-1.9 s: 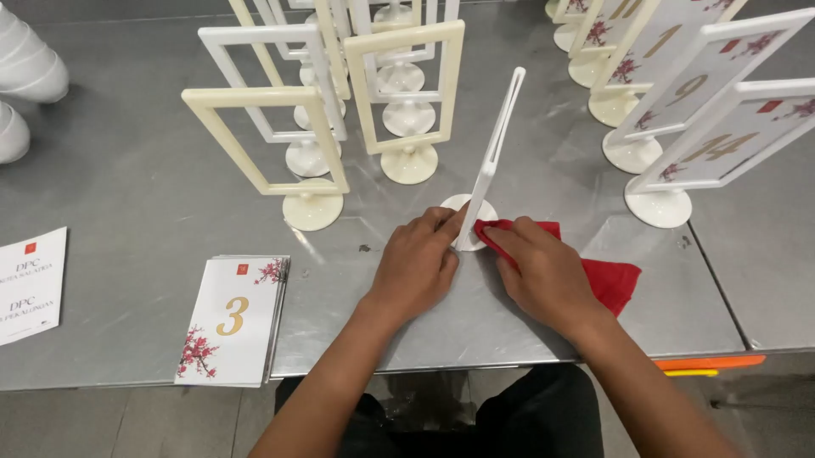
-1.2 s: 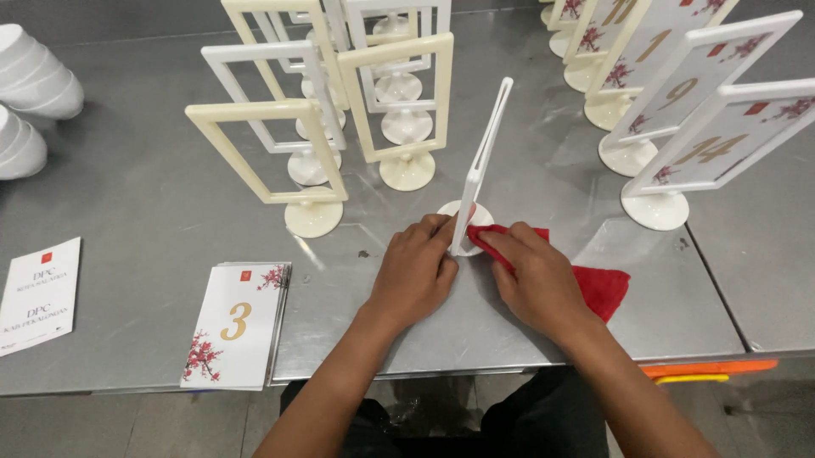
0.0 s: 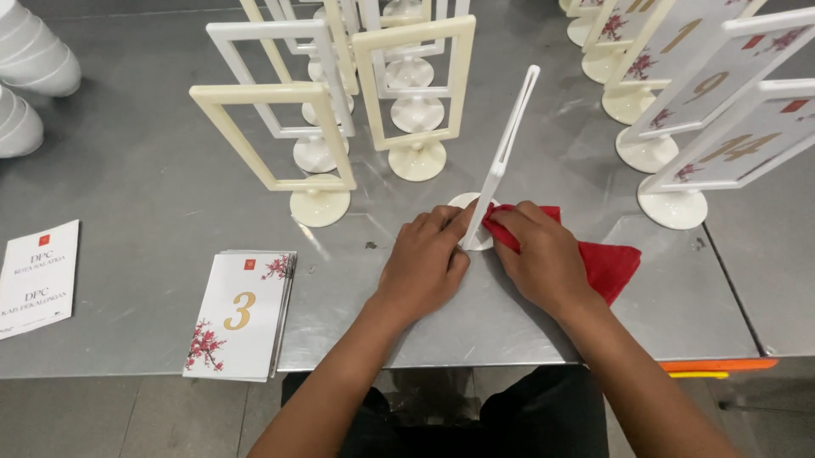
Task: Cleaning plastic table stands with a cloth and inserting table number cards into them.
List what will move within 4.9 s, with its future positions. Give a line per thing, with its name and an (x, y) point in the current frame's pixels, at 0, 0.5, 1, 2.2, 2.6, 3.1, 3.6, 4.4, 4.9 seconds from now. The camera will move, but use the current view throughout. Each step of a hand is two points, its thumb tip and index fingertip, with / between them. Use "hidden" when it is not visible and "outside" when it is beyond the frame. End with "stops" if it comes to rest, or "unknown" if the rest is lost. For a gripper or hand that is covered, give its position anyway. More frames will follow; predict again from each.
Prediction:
white plastic table stand: (498, 168) (496, 170) (498, 174) (504, 163) (505, 164) (495, 178) (496, 183) (490, 188) (499, 206)
red cloth: (583, 257) (589, 266) (578, 274) (489, 272) (489, 281) (570, 260) (587, 266) (666, 278) (642, 312)
left hand: (456, 250)/(476, 204) (455, 252)/(475, 208) (456, 253)/(475, 204) (465, 253)/(471, 233) (464, 254)/(472, 227) (462, 246)/(474, 206) (466, 235)/(466, 231) (454, 233)/(468, 216) (462, 227)/(466, 211)
right hand: (496, 236)/(490, 222) (499, 247)/(485, 240) (490, 264)/(477, 251) (478, 224)/(482, 232) (477, 230)/(480, 238) (570, 218)/(567, 216) (501, 246)/(491, 232) (582, 244)/(563, 218) (551, 263)/(532, 239)

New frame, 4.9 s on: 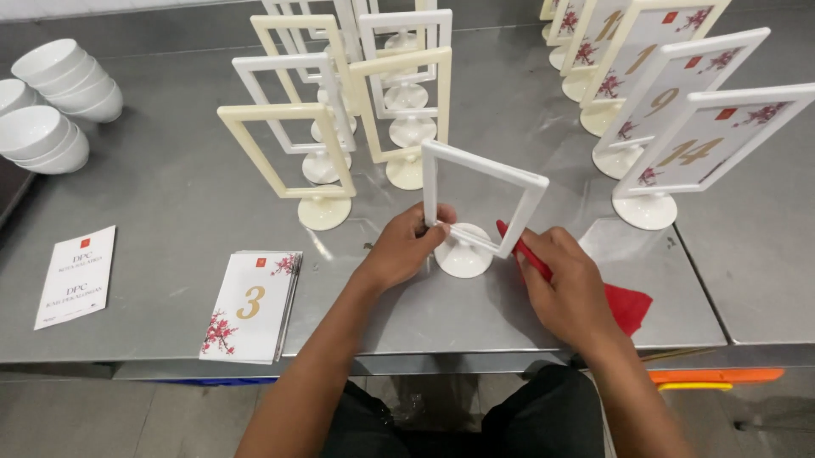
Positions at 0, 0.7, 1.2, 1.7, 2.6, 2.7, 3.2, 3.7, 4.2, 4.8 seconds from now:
white plastic table stand: (479, 209) (470, 212) (490, 173) (492, 166) (496, 170) (500, 166) (499, 164) (501, 162) (499, 156) (500, 163)
red cloth: (604, 298) (605, 289) (615, 284) (580, 250) (503, 280) (484, 270) (477, 273) (473, 272) (474, 253) (478, 265)
left hand: (446, 227)/(451, 214) (469, 307)/(449, 227) (481, 234)/(484, 200) (472, 227)/(474, 202) (472, 235)/(478, 204) (477, 239)/(481, 208) (468, 240)/(477, 205) (473, 249)/(481, 207) (471, 250)/(479, 207) (457, 244)/(475, 211)
right hand: (524, 256)/(508, 236) (592, 279)/(579, 232) (533, 259)/(519, 233) (504, 227)/(495, 227) (491, 251)/(490, 243) (473, 237)/(475, 233) (468, 232)/(470, 246) (466, 224)/(473, 237) (468, 207)/(476, 216) (463, 223)/(469, 229)

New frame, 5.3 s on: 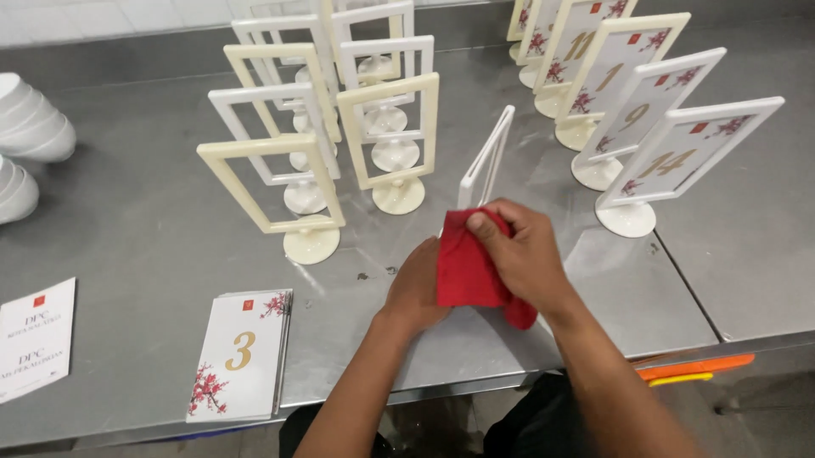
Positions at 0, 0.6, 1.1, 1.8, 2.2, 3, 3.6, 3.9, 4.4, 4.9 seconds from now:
white plastic table stand: (481, 172) (475, 196) (477, 192) (481, 189) (479, 196) (477, 207) (480, 201) (481, 201) (487, 190) (481, 199)
red cloth: (474, 265) (581, 226) (531, 303) (548, 278) (577, 257) (609, 249) (523, 297) (565, 276) (437, 219) (455, 264)
left hand: (460, 279)/(461, 242) (460, 258)/(466, 219) (467, 258)/(482, 251) (467, 256)/(474, 251) (465, 248)/(469, 225) (443, 248)/(462, 235) (444, 248)/(461, 234) (446, 247)/(458, 233) (451, 253)/(456, 243) (446, 262)/(454, 240)
right hand: (469, 213)/(470, 226) (603, 200)/(609, 176) (472, 275)/(470, 232) (481, 251)/(479, 210) (585, 241)/(579, 227) (615, 261)/(629, 239) (453, 305)/(436, 291) (508, 281)/(500, 260) (437, 240)/(432, 210) (461, 276)/(443, 258)

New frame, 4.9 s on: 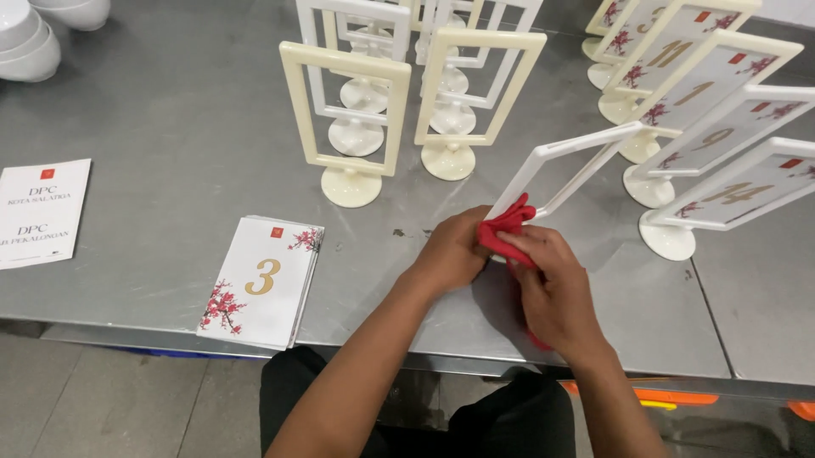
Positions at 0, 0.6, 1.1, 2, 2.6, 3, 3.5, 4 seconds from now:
red cloth: (509, 242) (535, 244) (521, 252) (521, 242) (513, 245) (519, 235) (516, 239) (606, 268)
left hand: (501, 237)/(512, 217) (509, 226)/(501, 163) (505, 222)/(519, 179) (497, 223)/(516, 185) (498, 222)/(512, 183) (507, 223)/(521, 181) (494, 224)/(510, 183) (508, 221)/(502, 162)
right hand: (512, 255)/(499, 233) (537, 223)/(545, 240) (505, 211)/(511, 235) (520, 192)/(525, 210) (516, 198)/(526, 216) (527, 189)/(539, 205) (518, 193)/(527, 209) (643, 218)/(635, 243)

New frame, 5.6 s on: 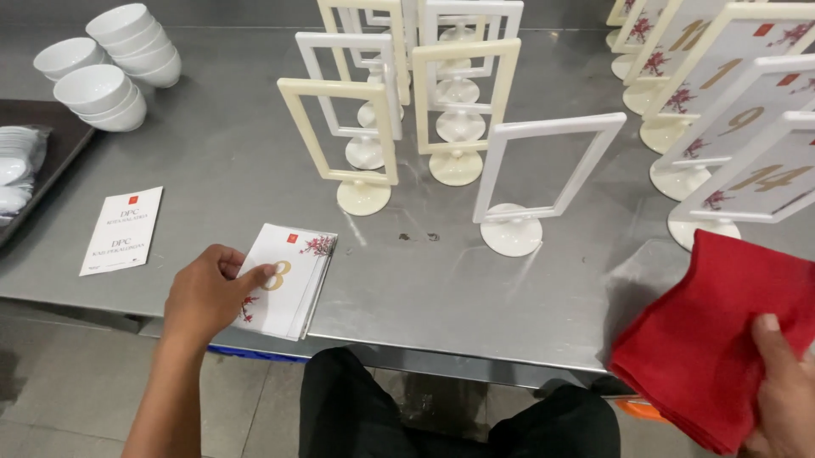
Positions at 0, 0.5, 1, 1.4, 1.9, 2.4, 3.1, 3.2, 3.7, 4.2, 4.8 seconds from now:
red cloth: (713, 333) (658, 322) (594, 309) (535, 297) (567, 257) (544, 292) (575, 278) (581, 284) (582, 297) (664, 301) (574, 316)
left hand: (272, 265)/(243, 267) (259, 255)/(248, 247) (339, 297)/(334, 295) (481, 251)/(538, 243) (512, 264)/(572, 254) (499, 268)/(559, 243) (523, 281)/(580, 270) (517, 272)/(577, 263) (540, 293)/(593, 283) (616, 318)/(596, 270) (523, 261)/(600, 243)

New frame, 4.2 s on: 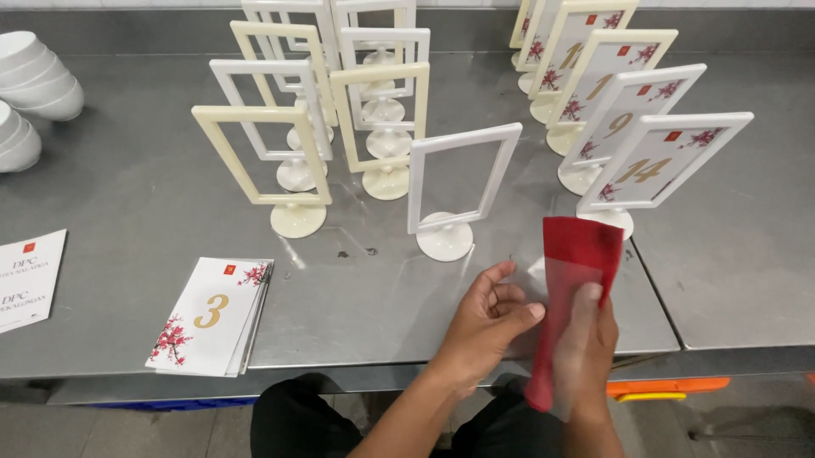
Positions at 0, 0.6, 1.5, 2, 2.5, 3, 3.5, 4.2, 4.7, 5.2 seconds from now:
red cloth: (573, 286) (497, 310) (480, 315) (513, 288) (501, 290) (486, 307) (484, 315) (522, 301) (556, 284) (564, 293)
left hand: (536, 308)/(518, 267) (450, 266)/(517, 241) (462, 270)/(501, 245) (452, 270)/(511, 251) (459, 283)/(517, 255) (465, 286)/(517, 270) (454, 267)/(503, 249) (461, 275)/(518, 263) (498, 300)/(512, 271) (399, 302)/(432, 255)
right hand: (595, 285)/(564, 291) (482, 359)/(488, 294) (518, 280)/(527, 239) (504, 314)/(521, 265) (510, 300)/(518, 256) (522, 289)/(528, 249) (462, 351)/(471, 296) (504, 320)/(514, 278) (569, 271)/(576, 238) (531, 340)/(527, 291)

